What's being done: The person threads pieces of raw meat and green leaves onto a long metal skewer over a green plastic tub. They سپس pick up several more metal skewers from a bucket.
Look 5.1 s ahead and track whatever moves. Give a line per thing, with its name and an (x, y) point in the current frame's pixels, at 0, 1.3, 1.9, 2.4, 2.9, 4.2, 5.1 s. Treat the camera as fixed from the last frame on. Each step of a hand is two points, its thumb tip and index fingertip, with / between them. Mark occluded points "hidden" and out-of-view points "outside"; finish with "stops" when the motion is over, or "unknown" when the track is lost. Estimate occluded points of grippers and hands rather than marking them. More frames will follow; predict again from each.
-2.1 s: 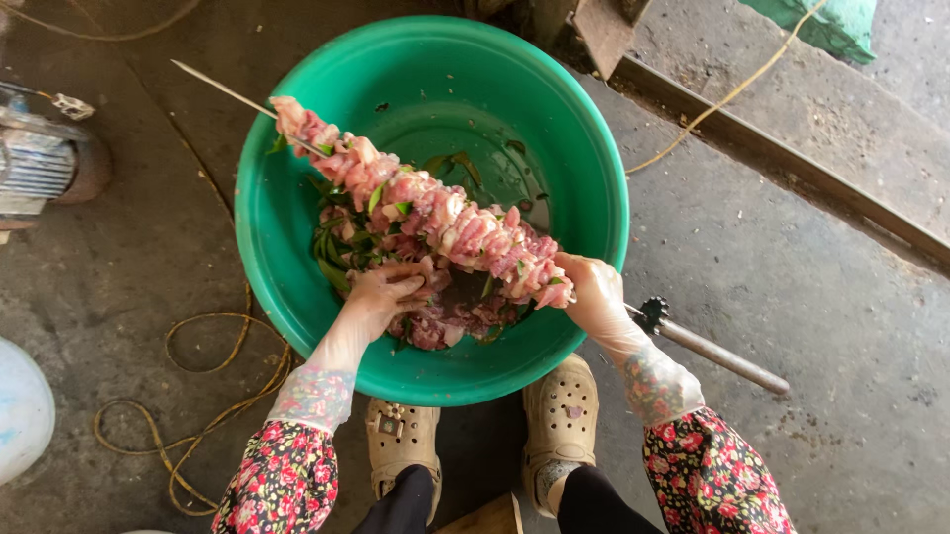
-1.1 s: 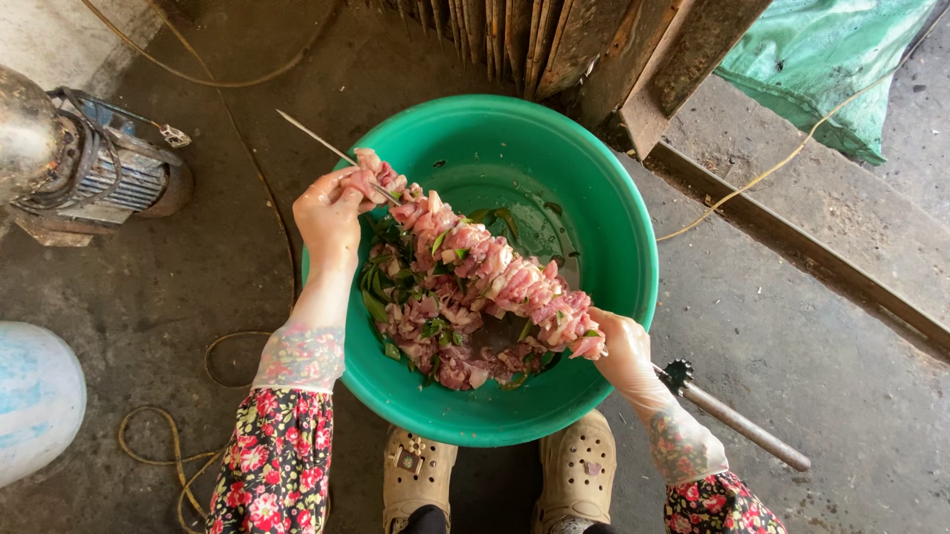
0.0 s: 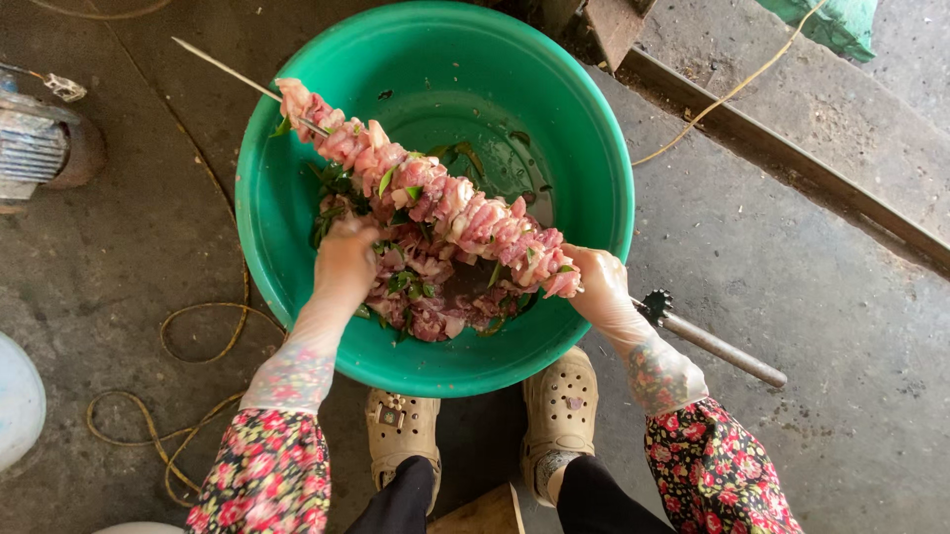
piece of raw meat: hidden (398, 228) (291, 129) (329, 154) hidden hidden hidden
left hand: (365, 246)/(377, 234) (386, 243)/(386, 229) (284, 143)/(280, 119) (327, 182)/(331, 140) (408, 321)/(421, 320) (368, 264)/(380, 257) (383, 259)/(389, 249)

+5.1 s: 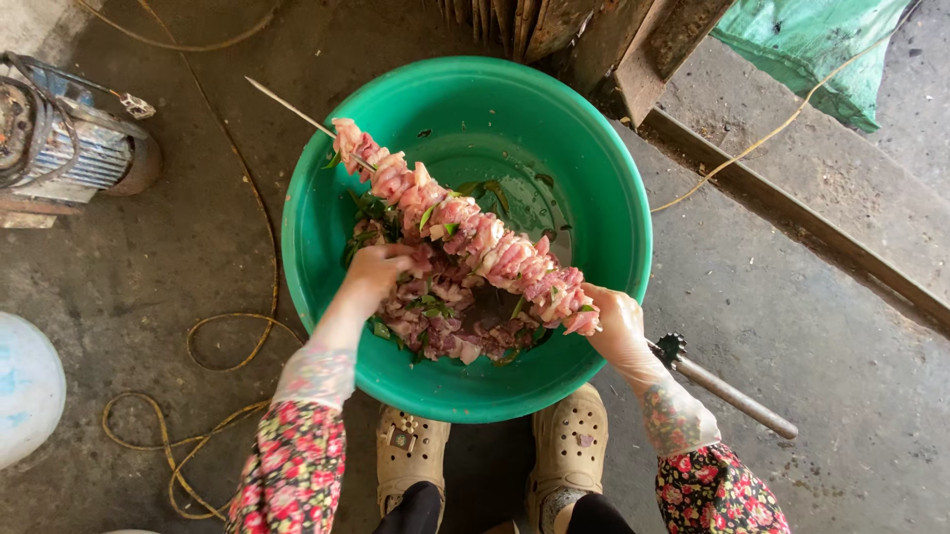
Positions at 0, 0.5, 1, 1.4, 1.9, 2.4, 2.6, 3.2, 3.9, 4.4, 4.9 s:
metal skewer loaded with meat: (500, 252) (504, 248) (500, 246) (501, 252) (500, 251) (497, 247) (493, 250) (490, 246) (490, 232) stops
piece of raw meat: (416, 260) (409, 249) (383, 236) (334, 180) (348, 154) (346, 146) (348, 152) hidden hidden hidden hidden
left hand: (410, 263)/(417, 256) (401, 247)/(413, 237) (376, 228)/(381, 224) (331, 178)/(335, 165) (349, 164)/(343, 134) (345, 156)/(353, 139) (345, 158)/(354, 138) (356, 125)/(375, 145) (461, 178)/(471, 183) (422, 136)/(434, 170) (472, 323)/(477, 322)

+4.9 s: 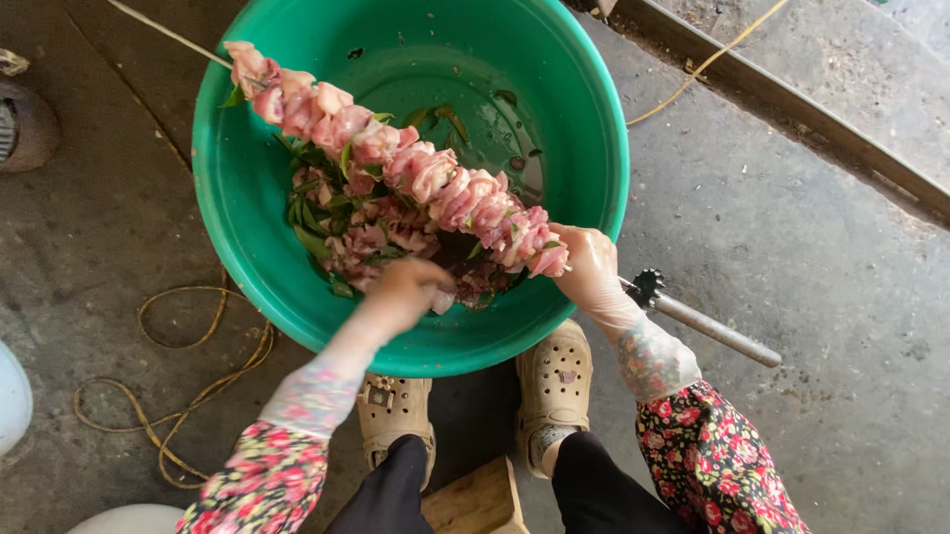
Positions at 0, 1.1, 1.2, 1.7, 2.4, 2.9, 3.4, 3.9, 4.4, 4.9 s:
metal skewer loaded with meat: (438, 181) (433, 213) (434, 215) (463, 222) (448, 215) (451, 208) (418, 206) (422, 203) (417, 199) (425, 201)
piece of raw meat: hidden (380, 294) (377, 298) (253, 217) (254, 176) (266, 173) hidden hidden hidden hidden
left hand: (442, 287)/(448, 283) (383, 293)/(385, 287) (378, 293)/(384, 284) (238, 213)/(262, 205) (257, 184)/(250, 165) (282, 192)/(267, 158) (238, 142)/(241, 155) (344, 234)/(337, 227) (355, 246)/(351, 244) (251, 192)/(251, 181)
right hand: (532, 250)/(539, 228) (507, 250)/(512, 252) (517, 254)/(520, 250) (554, 272)/(552, 255) (530, 261)/(530, 238) (531, 253)/(533, 238) (521, 250)/(526, 230) (509, 261)/(514, 231) (505, 262)/(511, 225) (506, 255)/(512, 223)

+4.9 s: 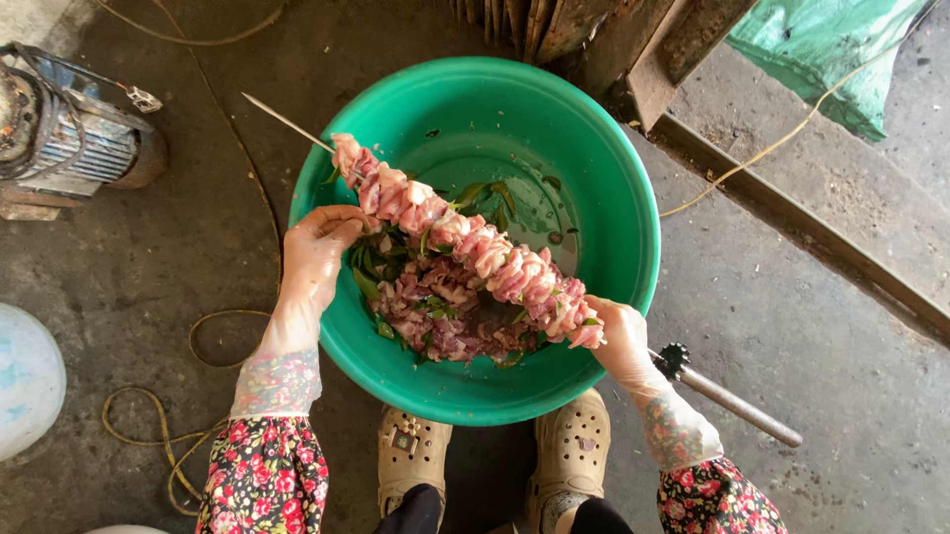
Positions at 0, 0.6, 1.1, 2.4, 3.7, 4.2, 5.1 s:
piece of raw meat with leaf: (367, 223) (331, 186) (346, 179) (370, 199) hidden hidden hidden
piece of raw meat: hidden hidden hidden hidden (405, 296) (388, 258) (347, 170)
left hand: (358, 224)/(359, 214) (337, 187)/(344, 186) (343, 184)/(352, 178) (367, 208)/(374, 182) (398, 295)/(409, 287) (380, 260)/(388, 257) (349, 172)/(357, 168)

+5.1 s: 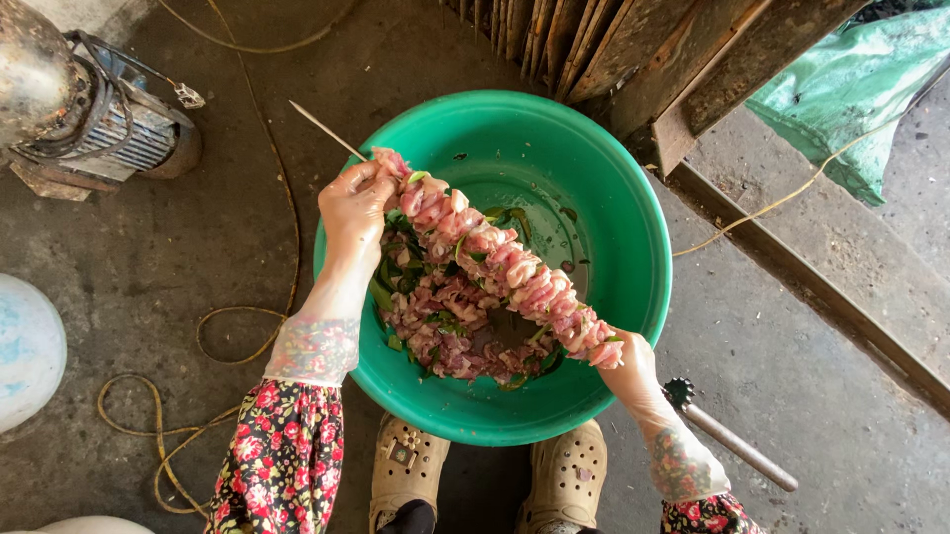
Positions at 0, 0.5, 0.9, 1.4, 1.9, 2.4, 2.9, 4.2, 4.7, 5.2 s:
metal skewer loaded with meat: (522, 277) (524, 283) (523, 279) (523, 279) (527, 287) (519, 290) (525, 287) (524, 287) (513, 274) (506, 267)
left hand: (389, 169)/(397, 167) (395, 187)/(392, 169) (389, 177)/(394, 165) (394, 181)/(395, 164) (381, 172)/(398, 178) (397, 181)/(408, 182) (396, 178)/(413, 181) (464, 239)/(496, 238) (487, 227)/(514, 248) (522, 250)/(541, 268)
right hand: (590, 347)/(592, 331) (586, 351)/(589, 327) (587, 345)/(591, 328) (587, 348)/(591, 326) (576, 355)/(591, 328) (573, 352)/(586, 332) (573, 349)/(585, 325) (572, 351)/(582, 325) (575, 343)/(572, 340) (569, 334)/(580, 342)

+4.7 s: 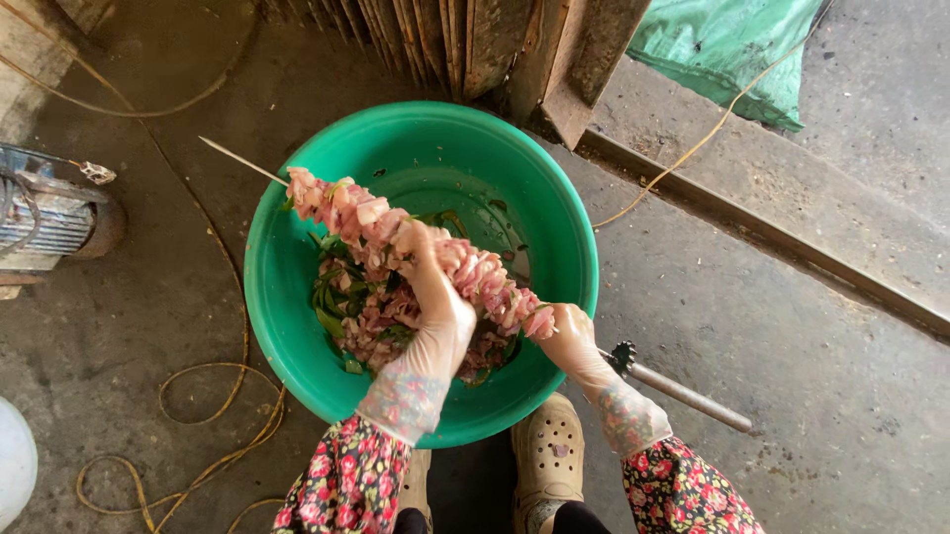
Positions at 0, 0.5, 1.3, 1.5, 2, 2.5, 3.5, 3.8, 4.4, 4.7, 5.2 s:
metal skewer loaded with meat: (457, 267) (448, 262) (609, 329) (629, 327) (574, 314) (554, 327) (560, 319) (557, 319) (564, 329) (572, 328) (557, 320)
left hand: (418, 224)/(450, 241) (451, 238)/(476, 253) (403, 317)/(409, 298) (474, 272)/(486, 267) (478, 240)/(490, 219) (479, 273)/(496, 255) (490, 264)/(492, 248) (503, 289)/(498, 265) (492, 282)/(473, 272) (488, 292)/(464, 279) (467, 281)/(477, 271)
right hand: (534, 324)/(531, 322) (527, 316)/(540, 323) (728, 340)/(717, 351) (786, 363)/(749, 368) (752, 322)/(729, 314) (742, 321)/(712, 317) (732, 306)/(707, 307) (735, 301)/(706, 299) (734, 303)/(716, 302) (740, 300)/(717, 293) (745, 296)/(722, 302)

